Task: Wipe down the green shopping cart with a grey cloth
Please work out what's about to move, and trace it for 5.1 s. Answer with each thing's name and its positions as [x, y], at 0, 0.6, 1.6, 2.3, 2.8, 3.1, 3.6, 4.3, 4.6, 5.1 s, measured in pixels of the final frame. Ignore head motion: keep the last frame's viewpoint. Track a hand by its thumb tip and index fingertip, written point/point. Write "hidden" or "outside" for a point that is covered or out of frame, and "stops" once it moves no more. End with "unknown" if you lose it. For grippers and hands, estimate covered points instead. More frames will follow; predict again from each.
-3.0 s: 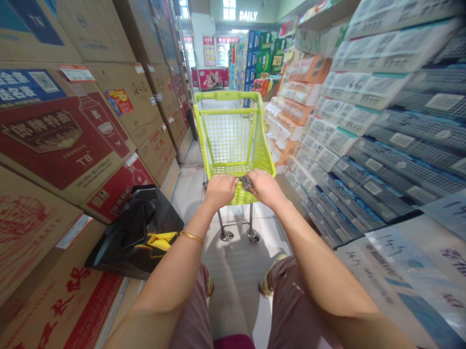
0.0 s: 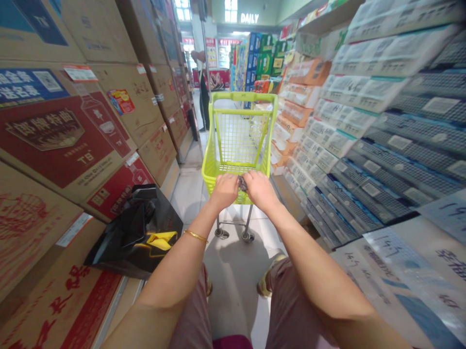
green shopping cart: [238, 150] [239, 150] [238, 151] [240, 153] [246, 154] [250, 154] [256, 155] stops
grey cloth: [242, 183] [241, 185] [241, 188] [250, 181] [234, 188] [248, 179] [232, 190] [232, 188] [233, 186] [232, 196]
left hand: [238, 181]/[238, 186] [234, 180]/[233, 186] [225, 181]/[223, 189] [234, 183]/[230, 193] [226, 183]/[224, 191] [229, 183]/[224, 191] [226, 183]/[222, 190] [225, 182]/[224, 189] [226, 182]/[227, 189] [229, 181]/[228, 187]
right hand: [245, 183]/[242, 181] [245, 186]/[240, 183] [247, 189]/[239, 186] [251, 182]/[244, 178] [237, 190]/[229, 187] [248, 181]/[241, 177] [233, 191]/[228, 189] [234, 189]/[227, 187] [238, 187]/[230, 182] [231, 199]/[227, 195]

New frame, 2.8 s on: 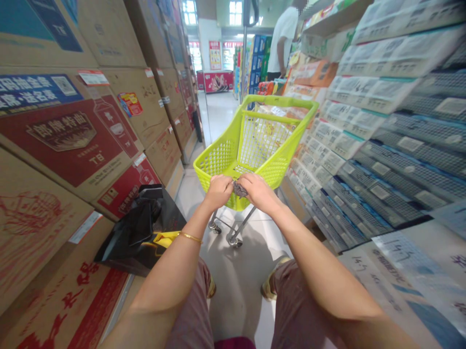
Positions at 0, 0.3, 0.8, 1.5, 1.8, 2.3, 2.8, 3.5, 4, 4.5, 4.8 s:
green shopping cart: [252, 155] [256, 155] [262, 156] [264, 156] [264, 156] [261, 155] [262, 155] [264, 156] stops
grey cloth: [240, 189] [253, 180] [237, 191] [238, 189] [238, 187] [237, 197] [236, 193] [237, 194] [238, 203] [238, 197] [236, 201]
left hand: [232, 184]/[230, 191] [235, 183]/[230, 191] [231, 184]/[227, 190] [231, 182]/[230, 190] [232, 182]/[233, 189] [234, 182]/[234, 188] [235, 182]/[236, 188] [236, 181]/[237, 185] [237, 181]/[238, 186] stops
right hand: [243, 190]/[235, 187] [253, 182]/[247, 177] [239, 191]/[233, 189] [240, 190]/[233, 188] [243, 187]/[236, 183] [236, 200]/[233, 196] [237, 193]/[232, 189] [239, 195]/[234, 191] [238, 206]/[234, 203] [238, 197]/[233, 195] [236, 205]/[233, 203]

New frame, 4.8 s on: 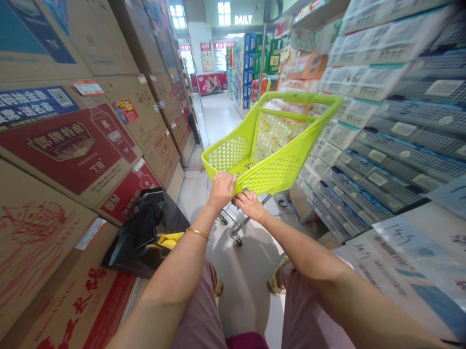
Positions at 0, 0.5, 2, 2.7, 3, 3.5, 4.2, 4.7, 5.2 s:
green shopping cart: [262, 150] [262, 149] [261, 151] [262, 154] [262, 153] [262, 154] [274, 162] [277, 167] [277, 169]
grey cloth: [236, 199] [235, 192] [240, 179] [239, 180] [247, 175] [245, 176] [232, 177] [222, 178] [221, 182]
left hand: [235, 178]/[234, 186] [234, 176]/[232, 186] [231, 176]/[230, 186] [231, 177]/[229, 187] [234, 176]/[230, 188] [228, 176]/[224, 187] [221, 175]/[222, 183] [218, 176]/[221, 181] [219, 180]/[222, 183]
right hand: [235, 203]/[233, 201] [235, 194]/[231, 192] [244, 179]/[235, 177] [242, 181]/[232, 175] [251, 174]/[243, 171] [250, 174]/[241, 171] [237, 178]/[230, 172] [225, 179]/[217, 172] [225, 181]/[217, 176]

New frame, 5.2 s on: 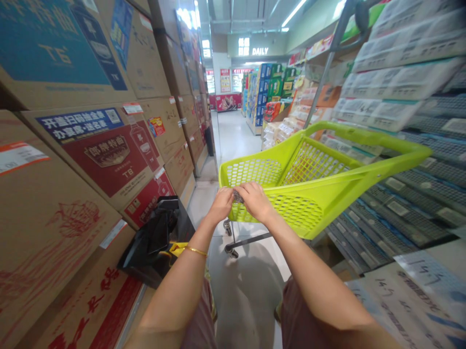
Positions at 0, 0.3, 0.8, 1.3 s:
green shopping cart: [293, 188] [290, 185] [287, 182] [287, 180]
grey cloth: [237, 196] [240, 193] [246, 193] [263, 189]
right hand: [241, 195]/[234, 190] [244, 195]/[238, 189] [249, 194]/[243, 187] [266, 190]/[258, 185]

